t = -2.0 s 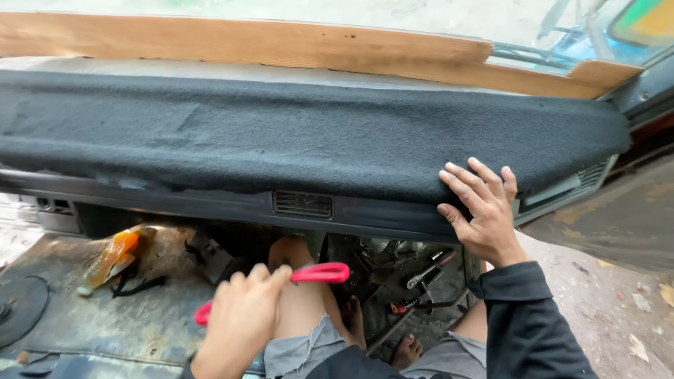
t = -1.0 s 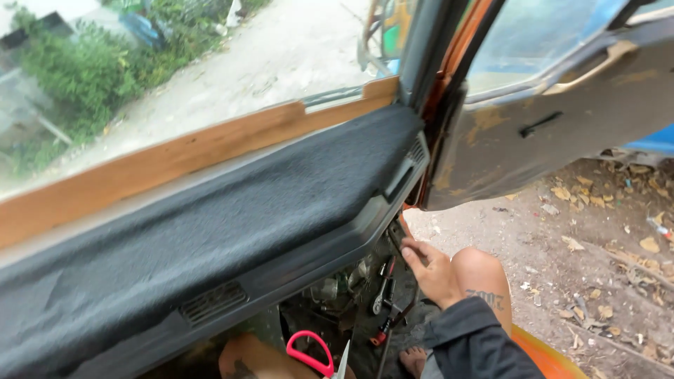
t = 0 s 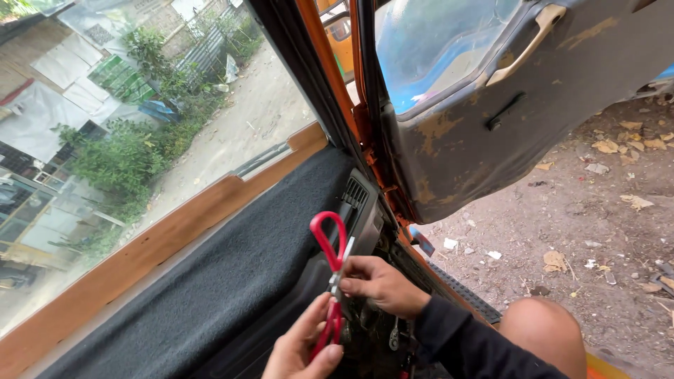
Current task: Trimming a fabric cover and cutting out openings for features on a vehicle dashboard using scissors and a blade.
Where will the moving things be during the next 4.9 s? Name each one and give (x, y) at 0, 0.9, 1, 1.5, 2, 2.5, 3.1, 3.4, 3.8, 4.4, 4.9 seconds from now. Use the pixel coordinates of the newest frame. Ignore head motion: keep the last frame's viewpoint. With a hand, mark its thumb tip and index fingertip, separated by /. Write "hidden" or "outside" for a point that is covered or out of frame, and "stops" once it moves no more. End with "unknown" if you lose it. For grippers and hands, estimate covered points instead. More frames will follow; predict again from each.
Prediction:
red-handled scissors: (336, 280) (334, 234) (323, 222) (280, 216) (284, 213) (284, 214) (320, 212) (344, 208) (353, 209) (338, 196) (357, 209)
left hand: (340, 349)/(327, 297) (357, 268)/(329, 243) (321, 251)/(317, 233) (270, 241)/(271, 223) (273, 239)/(274, 221) (270, 239)/(274, 223) (320, 232)/(317, 214) (343, 231)/(343, 210) (350, 233)/(355, 210) (338, 209)/(338, 187) (355, 228)/(361, 207)
right hand: (338, 284)/(335, 285) (336, 231)/(334, 238) (331, 219)/(326, 219) (352, 162)/(349, 158) (341, 148)/(340, 147) (348, 154)/(354, 156) (353, 176)/(354, 155) (349, 188)/(346, 161) (342, 190)/(347, 158) (343, 193)/(352, 158) (341, 197)/(347, 160)

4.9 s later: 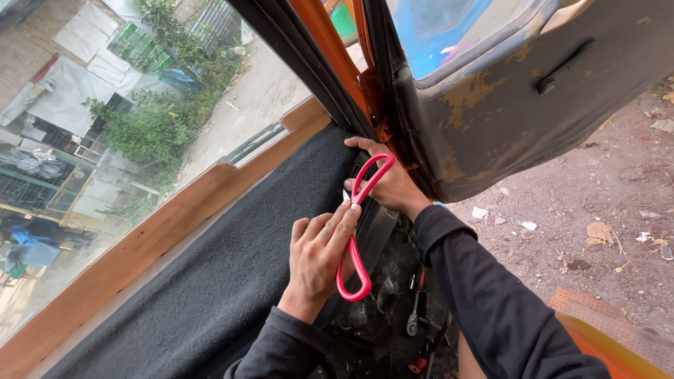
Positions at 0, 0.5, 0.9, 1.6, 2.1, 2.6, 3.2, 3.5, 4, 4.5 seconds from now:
red-handled scissors: (354, 211) (360, 212) (345, 207) (357, 219) (345, 238) (344, 240) (342, 225) (347, 233) (345, 225) (353, 274)
left hand: (351, 234)/(359, 208) (379, 230)/(364, 202) (341, 222)/(345, 200) (342, 241)/(346, 215) (326, 263)/(334, 238) (328, 267)/(329, 247) (327, 244)/(328, 223) (329, 258)/(336, 232) (323, 246)/(333, 218) (346, 288)/(329, 258)
right hand: (339, 190)/(347, 143) (347, 189)/(357, 145) (351, 188)/(371, 151) (359, 195)/(363, 220) (362, 188)/(353, 221) (352, 189)/(358, 183) (341, 205)/(346, 194) (391, 174)/(364, 183) (349, 190)/(353, 192) (368, 220)/(367, 202)

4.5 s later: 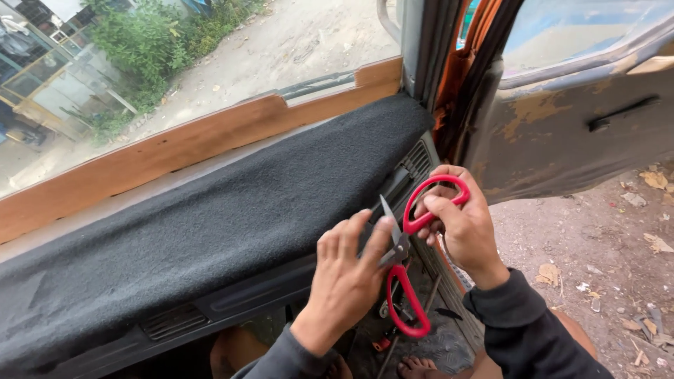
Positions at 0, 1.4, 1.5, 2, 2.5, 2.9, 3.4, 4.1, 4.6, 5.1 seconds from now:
red-handled scissors: (402, 244) (418, 238) (413, 237) (390, 227) (382, 219) (385, 213) (383, 213) (366, 241) (361, 240) (356, 249)
left hand: (390, 256)/(387, 223) (379, 262)/(414, 245) (378, 266)/(421, 254) (375, 272)/(383, 229) (372, 264)/(374, 217) (381, 253)/(377, 211) (379, 256)/(375, 212) (360, 292)/(356, 239) (354, 286)/(352, 240) (360, 296)/(349, 251)
right hand: (430, 197)/(433, 180) (414, 201)/(409, 223) (402, 206)/(405, 220) (410, 196)/(377, 206) (398, 184)/(400, 149) (398, 182)/(401, 152) (398, 176)/(399, 155) (395, 179)/(400, 152) (385, 189)/(401, 149) (373, 202)/(388, 159)

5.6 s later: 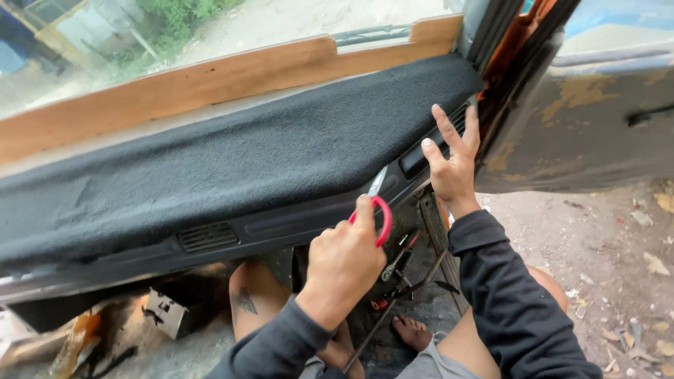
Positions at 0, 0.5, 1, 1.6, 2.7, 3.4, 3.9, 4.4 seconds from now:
red-handled scissors: (373, 200) (389, 201) (406, 179) (383, 194) (283, 261) hidden hidden hidden
left hand: (359, 244)/(361, 201) (380, 255)/(396, 189) (394, 225)/(412, 173) (368, 239)/(369, 195) (279, 293)/(278, 267) unknown
right hand: (428, 142)/(436, 109) (459, 127)/(462, 102) (457, 112)/(464, 95) (453, 121)/(462, 100) (483, 111)/(496, 92) (483, 81)/(482, 81) (476, 86)/(470, 91) (497, 80)/(486, 82)

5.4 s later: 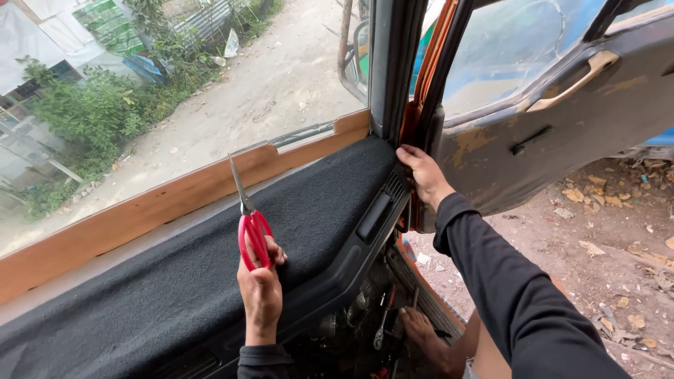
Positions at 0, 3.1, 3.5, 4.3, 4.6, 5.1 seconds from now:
red-handled scissors: (249, 213) hidden (413, 189) (391, 200) (357, 193) (373, 141)
right hand: (400, 150)/(400, 146) (392, 154)/(398, 153) (391, 155)/(397, 151) (398, 153)/(388, 154) (399, 152)/(389, 149) (389, 156)/(392, 148)

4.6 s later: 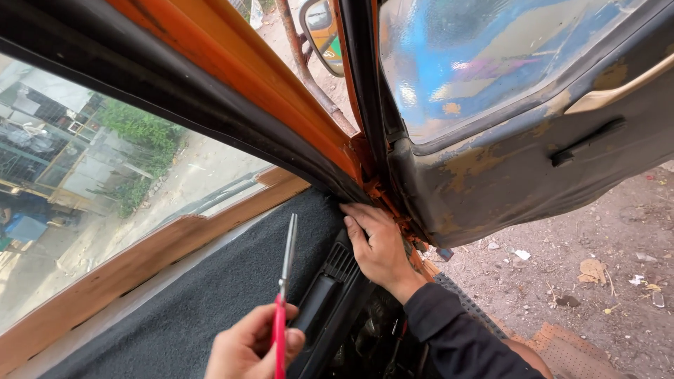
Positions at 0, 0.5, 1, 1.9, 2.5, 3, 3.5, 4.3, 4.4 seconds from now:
red-handled scissors: (281, 297) (264, 256) (306, 223) (343, 223) (365, 224) (369, 221) (373, 219) hidden hidden
left hand: (302, 330)/(297, 317) (233, 296)/(244, 254) (272, 260)/(286, 234) (340, 230)/(332, 234) (330, 217)/(318, 242) (352, 222)/(344, 241) (340, 211)/(335, 233) (349, 226)/(344, 239) (349, 220)/(339, 237)
right hand: (347, 220)/(340, 208) (321, 242)/(342, 208) (323, 245)/(340, 205) (326, 244)/(338, 230) (324, 250)/(338, 232) (331, 247)/(338, 224) (324, 248)/(338, 227) (332, 249)/(345, 220) (334, 248)/(343, 221)

